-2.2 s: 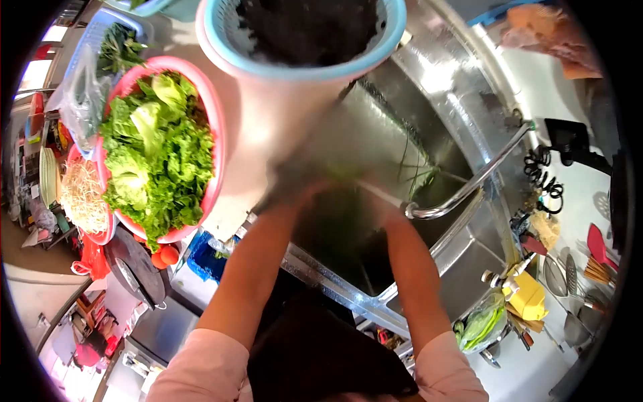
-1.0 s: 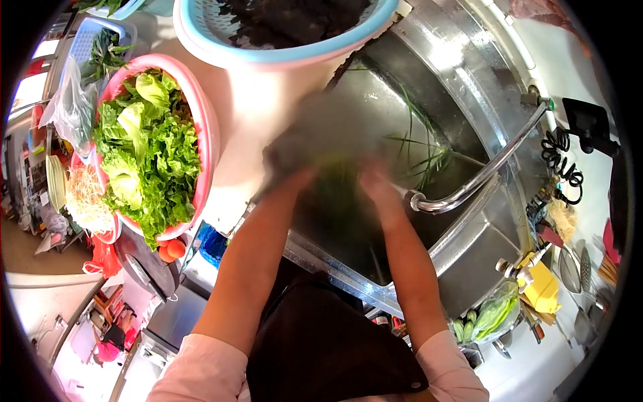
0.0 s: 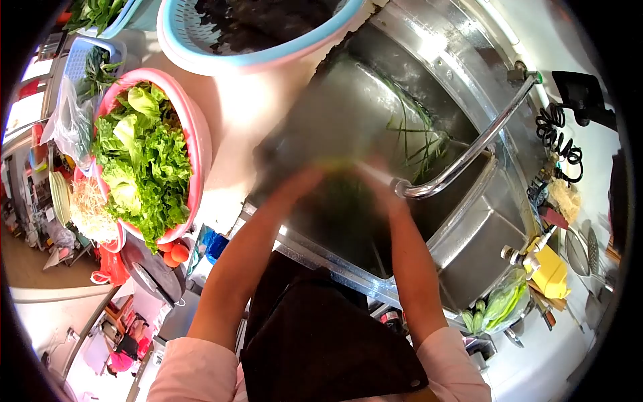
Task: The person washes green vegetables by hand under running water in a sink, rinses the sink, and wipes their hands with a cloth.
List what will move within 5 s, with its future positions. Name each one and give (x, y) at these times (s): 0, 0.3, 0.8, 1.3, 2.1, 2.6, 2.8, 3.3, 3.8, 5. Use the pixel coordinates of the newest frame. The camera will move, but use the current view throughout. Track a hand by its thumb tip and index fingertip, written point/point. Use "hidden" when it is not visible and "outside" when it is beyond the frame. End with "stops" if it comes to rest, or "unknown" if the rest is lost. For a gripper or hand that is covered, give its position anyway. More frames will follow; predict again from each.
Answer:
bunch of green garlic chives: (343, 191) (349, 193) (362, 194) (348, 192) (372, 188) (343, 186) (344, 185) (352, 181) (353, 177) (343, 166)
left hand: (337, 171)/(332, 166) (353, 171)/(350, 164) (360, 177)/(357, 162) (338, 177)/(322, 174) (377, 174)/(370, 160) (345, 164)/(331, 158) (343, 170)/(329, 164) (347, 164)/(340, 158) (352, 164)/(348, 159) (334, 160)/(327, 171)
right hand: (351, 161)/(352, 158) (357, 163)/(361, 158) (363, 167)/(363, 157) (348, 163)/(350, 156) (381, 161)/(384, 148) (348, 157)/(350, 152) (347, 161)/(344, 156) (359, 159)/(363, 153) (361, 162)/(360, 161) (344, 158)/(350, 164)

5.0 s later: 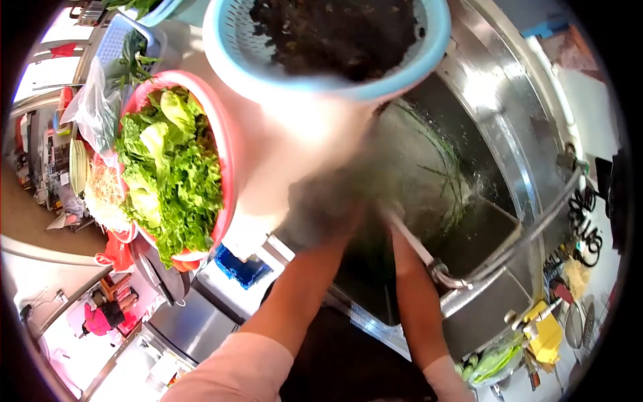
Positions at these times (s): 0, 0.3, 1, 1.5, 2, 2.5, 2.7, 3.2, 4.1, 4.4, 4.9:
bunch of green garlic chives: (372, 206) (375, 212) (381, 224) (384, 233) (395, 246) (386, 238) (397, 236) (397, 228) (389, 236) (385, 248) (382, 249)
left hand: (365, 198)/(355, 207) (375, 202)/(361, 193) (379, 206)/(378, 199) (382, 209)/(381, 201) (400, 222)/(402, 211) (400, 212)/(402, 185) (393, 196)/(396, 187) (404, 244)/(399, 215) (382, 245)/(385, 216) (373, 257)/(383, 236) (387, 262)/(397, 238)
right hand: (375, 199)/(379, 205) (373, 201)/(377, 193) (390, 211)/(391, 202) (390, 216)/(391, 202) (397, 233)/(407, 213) (378, 234)/(396, 195) (387, 216)/(398, 187) (391, 206)/(402, 188) (402, 228)/(401, 201) (379, 241)/(381, 222) (388, 214)/(386, 205)

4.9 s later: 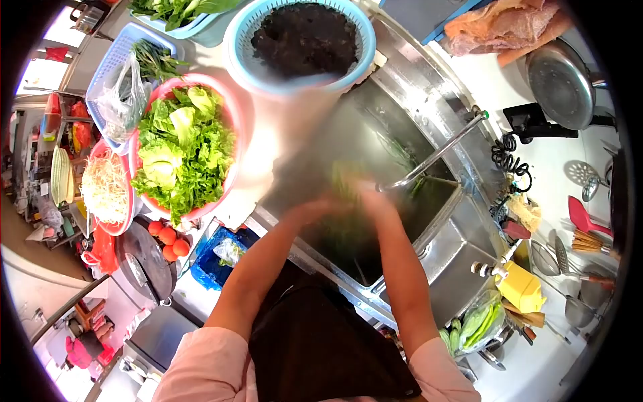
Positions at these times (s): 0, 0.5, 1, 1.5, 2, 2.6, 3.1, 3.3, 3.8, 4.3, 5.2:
bunch of green garlic chives: (346, 204) (341, 199) (344, 204) (358, 200) (365, 179) (383, 199) (360, 184) (371, 168) (361, 198) (365, 230) (394, 268)
long chrome faucet spout: (438, 154) (438, 154) (438, 154) (438, 154) (438, 154) (438, 154) (438, 154) (438, 154) (441, 162) (479, 199) (504, 221)
left hand: (350, 206)/(355, 195) (346, 198)/(348, 192) (350, 202)/(351, 195) (365, 203)/(367, 196) (313, 194)/(312, 193) (351, 166)/(374, 178) (363, 157)/(378, 162) (374, 156)/(385, 160) (367, 187)/(378, 193) (374, 220)/(384, 221) (394, 237)/(403, 243)
right hand: (346, 175)/(344, 177) (349, 185)/(353, 183) (347, 178)/(349, 172) (356, 187)/(359, 170) (379, 167)/(388, 163) (379, 200)/(388, 188) (375, 225)/(375, 190) (399, 229)/(402, 191) (442, 206)/(431, 177) (453, 223)/(442, 218) (387, 311)/(419, 267)

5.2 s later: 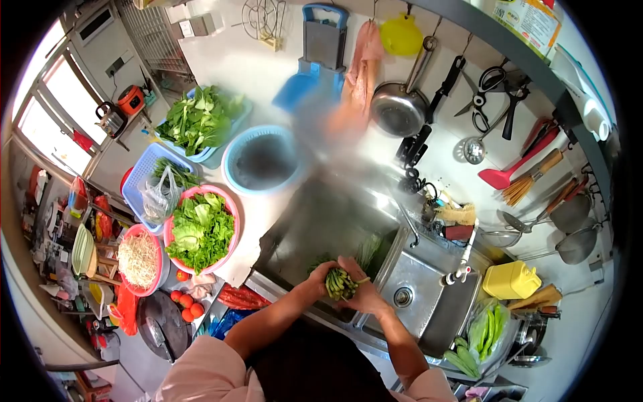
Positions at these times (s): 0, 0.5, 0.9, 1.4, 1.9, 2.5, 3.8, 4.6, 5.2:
bunch of green garlic chives: (338, 276) (358, 246) (345, 227) (330, 222) (316, 223) (318, 220) (316, 220) (317, 225) (314, 213)
left hand: (338, 262)/(347, 266) (327, 239)/(347, 270) (339, 250)/(325, 198) (338, 213)/(325, 183) (319, 193)/(307, 182) (320, 191)/(307, 178) (316, 191)/(315, 183) (317, 190)/(321, 187) (301, 183)/(309, 180)
right hand: (337, 301)/(342, 261) (345, 239)/(351, 230) (332, 207)/(336, 202) (302, 179)/(311, 180) (326, 243)/(327, 238) (329, 246)/(327, 236) (342, 249)/(339, 243) (339, 249)/(342, 246) (355, 244)/(358, 243)

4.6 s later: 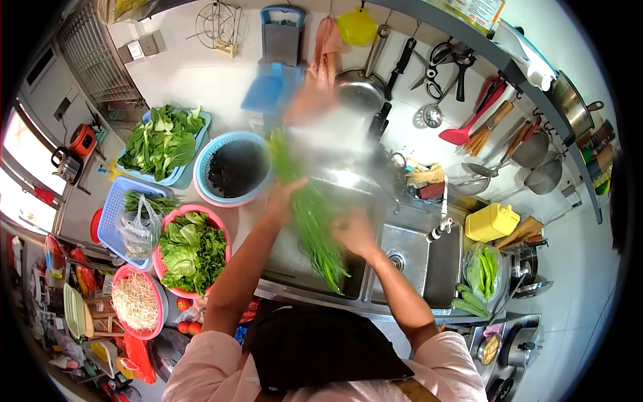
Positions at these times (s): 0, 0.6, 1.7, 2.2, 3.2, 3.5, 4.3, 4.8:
bunch of green garlic chives: (308, 213) (301, 204) (147, 194) (155, 206) stops
left hand: (305, 180)/(307, 177) (286, 178)/(290, 173) (117, 181)/(119, 179) (128, 197)/(127, 195) (191, 205)/(191, 193) (286, 262)/(288, 259) (276, 268)/(274, 265) (276, 269)/(274, 266)
right hand: (336, 230)/(338, 226) (351, 220)/(352, 219) (354, 237)/(355, 232) (333, 236)/(334, 232) (337, 245)/(336, 244) (343, 241)/(342, 242) (324, 262)/(325, 258) (311, 226)/(312, 217)

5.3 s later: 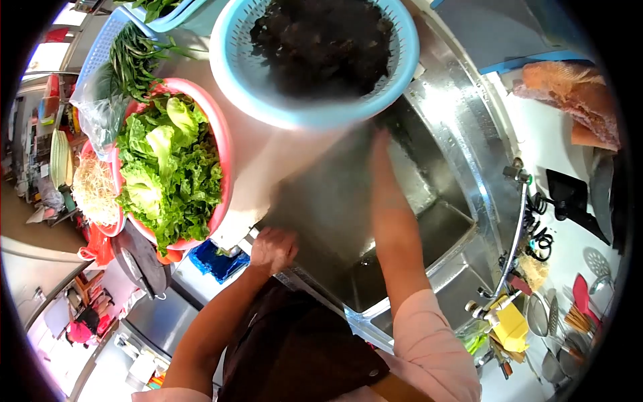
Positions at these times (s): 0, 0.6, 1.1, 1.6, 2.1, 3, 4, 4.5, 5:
clump of loose green chive scraps: (380, 129) (406, 160) (425, 186) (426, 188) (426, 190) (358, 244) hidden hidden (210, 279)
left hand: (293, 243)/(293, 237) (292, 244)/(294, 237) (292, 244)/(292, 242) (295, 243)/(294, 239) (294, 242)/(292, 241) (309, 268)/(319, 249) unknown
right hand: (370, 119)/(377, 116) (269, 219)/(271, 210) (417, 190)/(422, 185) (345, 261)/(347, 258) (412, 196)/(435, 199) (354, 267)/(360, 255) unknown

